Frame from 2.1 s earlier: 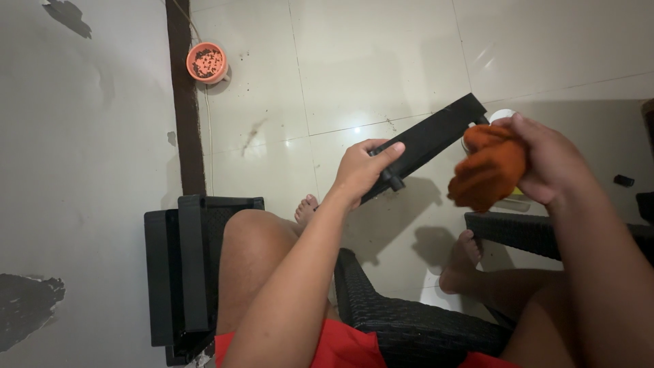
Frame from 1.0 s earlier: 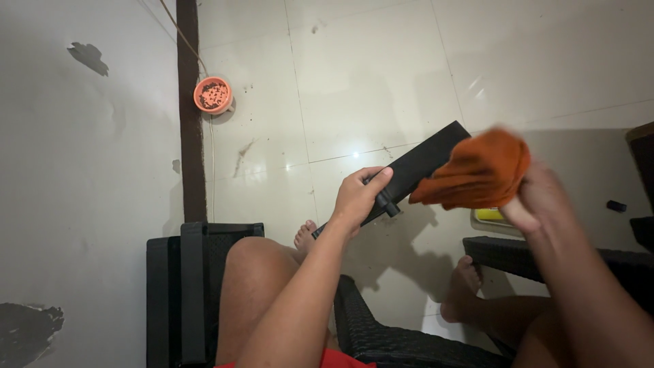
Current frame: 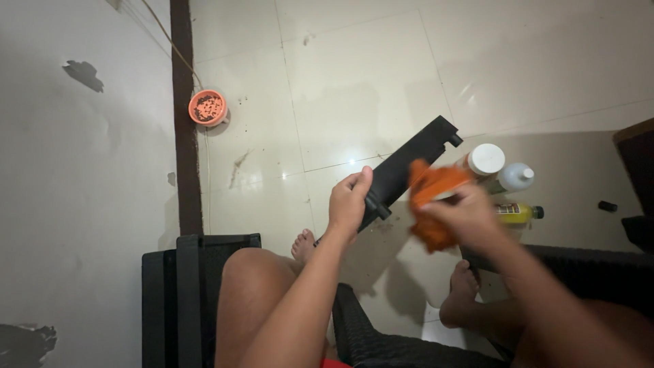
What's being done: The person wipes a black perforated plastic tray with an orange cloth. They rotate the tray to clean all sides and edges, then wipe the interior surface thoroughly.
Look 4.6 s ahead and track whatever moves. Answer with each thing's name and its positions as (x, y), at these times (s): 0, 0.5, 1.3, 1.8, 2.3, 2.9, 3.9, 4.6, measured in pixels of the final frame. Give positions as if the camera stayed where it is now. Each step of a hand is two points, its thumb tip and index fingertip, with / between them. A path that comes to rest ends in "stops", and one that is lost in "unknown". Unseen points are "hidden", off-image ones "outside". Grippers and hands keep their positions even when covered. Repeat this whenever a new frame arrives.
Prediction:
black perforated plastic tray: (396, 172) (424, 181) (414, 194) (430, 182) (442, 186) (419, 230) (431, 234) (426, 202)
orange cloth: (434, 199) (494, 164) (449, 163) (496, 183) (518, 181) (457, 178) (467, 192) (462, 165)
left hand: (366, 169)/(375, 177) (378, 179)/(386, 181) (386, 188)/(391, 187) (354, 180)/(372, 178) (363, 187)/(381, 185) (430, 222)/(412, 185) (405, 217)/(401, 184) (385, 202)/(378, 168)
right hand: (424, 207)/(423, 189) (497, 156)/(497, 154) (458, 171)/(458, 164) (508, 154)/(498, 141) (525, 147)/(523, 133) (467, 178)/(456, 155) (472, 172)/(471, 154) (473, 184)/(475, 160)

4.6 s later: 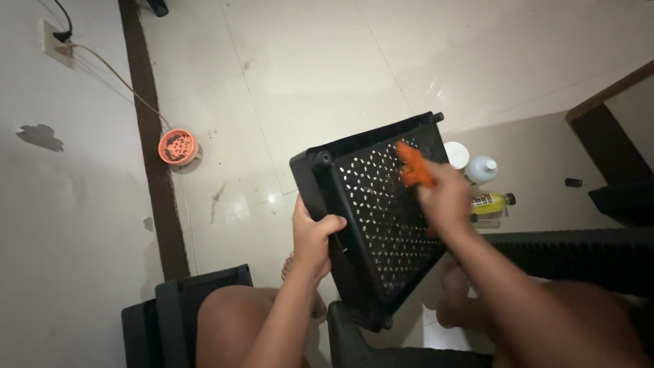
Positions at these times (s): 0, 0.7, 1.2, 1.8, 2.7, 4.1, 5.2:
black perforated plastic tray: (380, 213) (379, 203) (379, 210) (374, 204) (368, 208) (373, 216) (369, 221)
orange cloth: (414, 169) (433, 160) (391, 180) (427, 157) (390, 182) (412, 184) (410, 185)
left hand: (341, 220)/(331, 187) (333, 226)/(322, 186) (333, 225)/(326, 184) (344, 232)/(337, 186) (354, 236)/(347, 193) (363, 239)/(352, 194) (363, 237)/(350, 194)
right hand: (427, 185)/(424, 162) (442, 179)/(445, 158) (406, 196)/(390, 167) (448, 174)/(440, 151) (400, 200)/(390, 180) (412, 193)/(403, 175) (411, 191)/(403, 176)

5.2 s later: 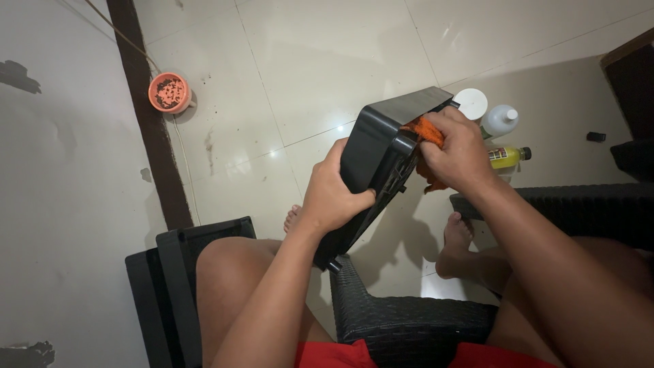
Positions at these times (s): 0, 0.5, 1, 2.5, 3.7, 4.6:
black perforated plastic tray: (380, 172) (380, 170) (397, 159) (414, 157) (418, 156) (421, 165)
orange cloth: (427, 135) (424, 135) (450, 130) (540, 125) (488, 118) (471, 174)
left hand: (372, 189)/(360, 142) (372, 190)/(361, 143) (360, 193)/(351, 140) (326, 199)/(318, 153) (395, 201)/(380, 157) (400, 207)/(391, 152)
right hand: (428, 141)/(420, 125) (428, 144)/(418, 121) (462, 117)/(455, 93) (576, 66)/(559, 66) (513, 71)/(505, 75) (466, 105)/(460, 89)

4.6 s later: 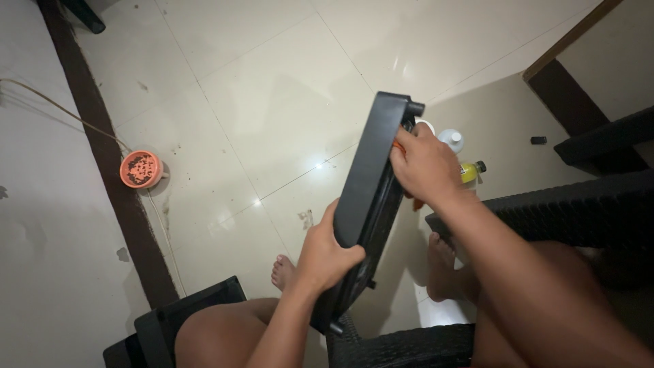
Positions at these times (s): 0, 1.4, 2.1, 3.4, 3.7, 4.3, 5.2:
black perforated plastic tray: (370, 204) (352, 177) (346, 182) (313, 165) (304, 176) (320, 181) (331, 177)
orange cloth: (417, 202) (438, 148) (431, 150) (356, 225) (376, 204) (364, 203) (420, 147)
left hand: (359, 247)/(342, 197) (316, 235)/(308, 194) (318, 229)/(310, 195) (305, 219)/(292, 190) (311, 231)/(293, 192) (326, 232)/(311, 199) (319, 236)/(307, 198)
right hand: (395, 145)/(389, 132) (463, 120)/(450, 114) (460, 101)/(439, 100) (343, 234)/(330, 215) (363, 190)/(356, 167) (342, 211)/(340, 194) (399, 148)/(409, 126)

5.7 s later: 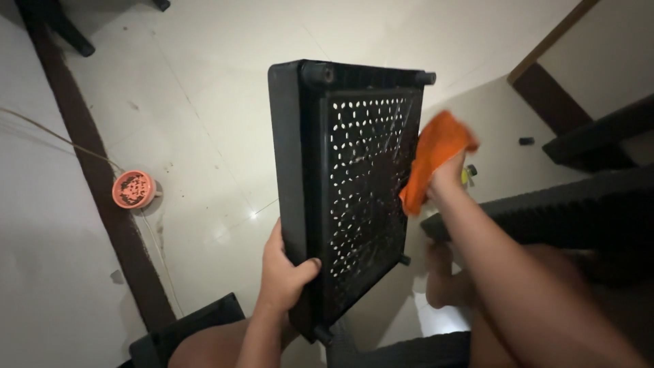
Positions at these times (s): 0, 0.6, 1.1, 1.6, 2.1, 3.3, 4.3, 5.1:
black perforated plastic tray: (353, 189) (282, 166) (258, 164) (273, 184) (309, 187) (312, 141) (304, 168) (261, 185)
orange cloth: (434, 155) (381, 182) (367, 192) (388, 198) (428, 197) (428, 191) (438, 187) (407, 199)
left hand: (316, 261)/(306, 213) (279, 246)/(264, 212) (274, 232)/(252, 207) (299, 217)/(266, 200) (338, 249)/(324, 218) (356, 249)/(346, 228) (180, 242)/(224, 207) (219, 245)/(237, 217)
right hand: (453, 129)/(439, 124) (382, 172)/(382, 163) (375, 201)/(382, 198) (365, 197)/(365, 190) (427, 171)/(419, 169) (440, 154)/(423, 151) (452, 148)/(423, 146) (438, 160)/(403, 181)

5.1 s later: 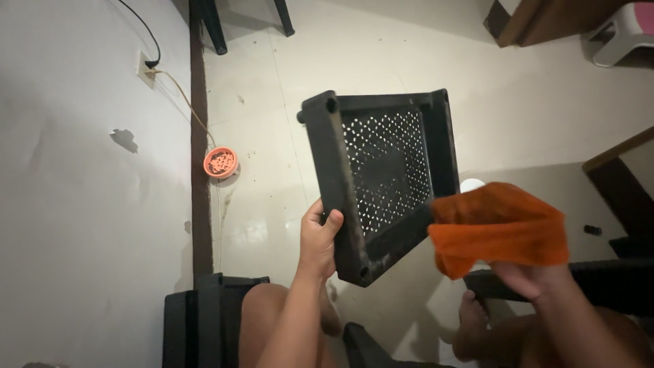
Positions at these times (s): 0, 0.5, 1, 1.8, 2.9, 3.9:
black perforated plastic tray: (380, 179) (378, 195) (366, 207) (371, 209) (382, 206) (417, 225)
orange cloth: (499, 230) (504, 220) (486, 240) (474, 244) (387, 261) (404, 200)
left hand: (337, 211)/(345, 199) (339, 205)/(356, 194) (366, 213)/(365, 210) (378, 222)/(359, 220) (353, 207)/(367, 213) (380, 224)/(390, 225)
right hand: (539, 205)/(501, 213) (524, 204)/(487, 195) (502, 211)/(475, 203) (477, 239)/(479, 221) (374, 290)/(377, 288) (396, 219)/(401, 209)

